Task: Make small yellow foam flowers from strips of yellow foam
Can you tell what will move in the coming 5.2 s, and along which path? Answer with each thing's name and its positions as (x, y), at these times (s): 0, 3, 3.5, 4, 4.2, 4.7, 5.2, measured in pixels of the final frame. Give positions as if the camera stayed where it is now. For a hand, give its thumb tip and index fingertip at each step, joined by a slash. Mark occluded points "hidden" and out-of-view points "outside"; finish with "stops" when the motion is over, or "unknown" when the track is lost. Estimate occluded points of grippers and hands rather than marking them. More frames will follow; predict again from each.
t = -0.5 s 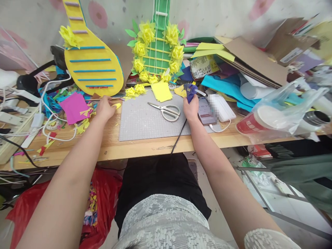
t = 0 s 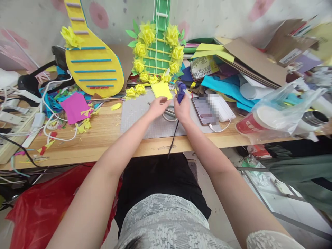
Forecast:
blue hot glue gun: (181, 91) (87, 109) stops
white-handled scissors: (169, 114) (169, 114) (169, 114) (163, 110) (164, 110) (185, 87) (192, 87)
stained yellow scrap: (176, 91) (104, 109) stops
left hand: (169, 100)/(168, 101) (94, 116)/(85, 110) unknown
right hand: (175, 98)/(177, 94) (113, 109)/(112, 102) (155, 93)/(154, 85) (169, 113)/(167, 107) (171, 116)/(167, 108) (186, 92)/(190, 85) (180, 90)/(178, 88)

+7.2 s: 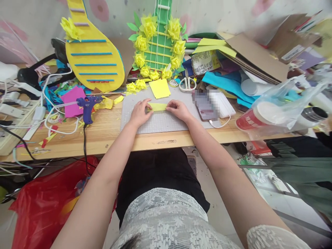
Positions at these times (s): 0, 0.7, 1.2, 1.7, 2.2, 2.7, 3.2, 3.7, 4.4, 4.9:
left hand: (151, 112)/(152, 101) (149, 107)/(145, 96) (150, 105)/(145, 95) (150, 105)/(148, 100) (153, 105)/(152, 105) (156, 107)/(152, 105) (155, 106)/(152, 104) (143, 106)/(145, 102) (151, 109)/(150, 103) (152, 108)/(151, 103)
right hand: (166, 109)/(167, 109) (167, 106)/(169, 100) (167, 105)/(167, 101) (167, 104)/(167, 102) (167, 103)/(166, 103) (162, 106)/(164, 102) (161, 105)/(156, 103) (161, 106)/(157, 103) (160, 108)/(156, 102) (160, 107)/(156, 106)

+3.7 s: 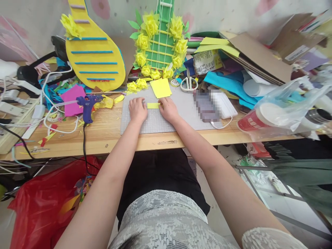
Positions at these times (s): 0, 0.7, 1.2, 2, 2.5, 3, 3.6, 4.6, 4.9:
yellow square sheet: (153, 106) (155, 107) (156, 107) (173, 97) (161, 99) (155, 101) stops
stack of yellow squares: (161, 88) (161, 88) (161, 88) (168, 84) (164, 88) stops
left hand: (144, 105)/(146, 101) (151, 109)/(150, 102) (153, 108)/(152, 102) (167, 88)/(168, 85) (158, 99)/(153, 95) (149, 107)/(150, 104) (149, 109)/(151, 109) stops
right hand: (162, 106)/(158, 103) (161, 108)/(157, 102) (161, 107)/(157, 105) (181, 99)/(179, 97) (169, 99)/(164, 99) (158, 109)/(155, 110) (157, 106)/(157, 108) stops

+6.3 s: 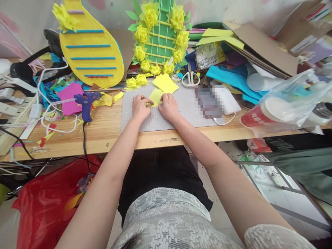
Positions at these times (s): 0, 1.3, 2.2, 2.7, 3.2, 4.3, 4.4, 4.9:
left hand: (147, 106)/(153, 104) (143, 109)/(153, 98) (147, 109)/(153, 101) (152, 105)/(153, 105) (150, 106)/(153, 101) (150, 104)/(152, 95) (151, 104)/(152, 96) (153, 104)/(153, 104)
right hand: (161, 104)/(160, 101) (162, 104)/(155, 103) (163, 105)/(156, 102) (154, 108)/(156, 105) (155, 107)/(155, 105) (156, 105)/(155, 104) (156, 105)/(155, 104) (158, 102)/(155, 101)

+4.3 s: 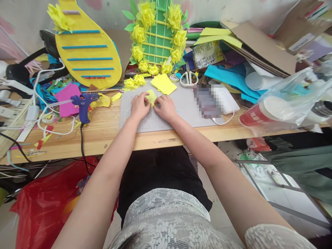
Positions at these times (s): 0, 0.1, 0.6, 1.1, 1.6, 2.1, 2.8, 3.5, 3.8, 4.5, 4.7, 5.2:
left hand: (149, 104)/(150, 96) (149, 104)/(150, 97) (152, 105)/(151, 105) stops
right hand: (154, 106)/(154, 105) (154, 106)/(154, 105) (156, 102)/(153, 101) (156, 102)/(155, 102) (155, 102)/(155, 102) (155, 102)/(155, 102) (155, 102)/(155, 102) (156, 105)/(156, 100) (160, 100)/(158, 98) (157, 106)/(154, 104) stops

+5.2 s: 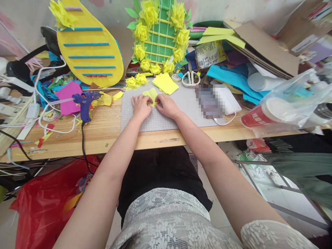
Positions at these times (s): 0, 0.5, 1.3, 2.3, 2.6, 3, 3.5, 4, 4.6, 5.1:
yellow square sheet: (151, 95) (148, 97) (145, 97) (148, 97) (148, 97) (150, 99) (151, 97) stops
left hand: (147, 104)/(152, 103) (145, 104)/(148, 102) (144, 102)/(142, 102) (140, 100)/(143, 93) (145, 106)/(146, 100) (148, 107)/(150, 101) (146, 107)/(149, 101) (145, 106)/(146, 100) (146, 105)/(149, 105) (149, 105)/(149, 106)

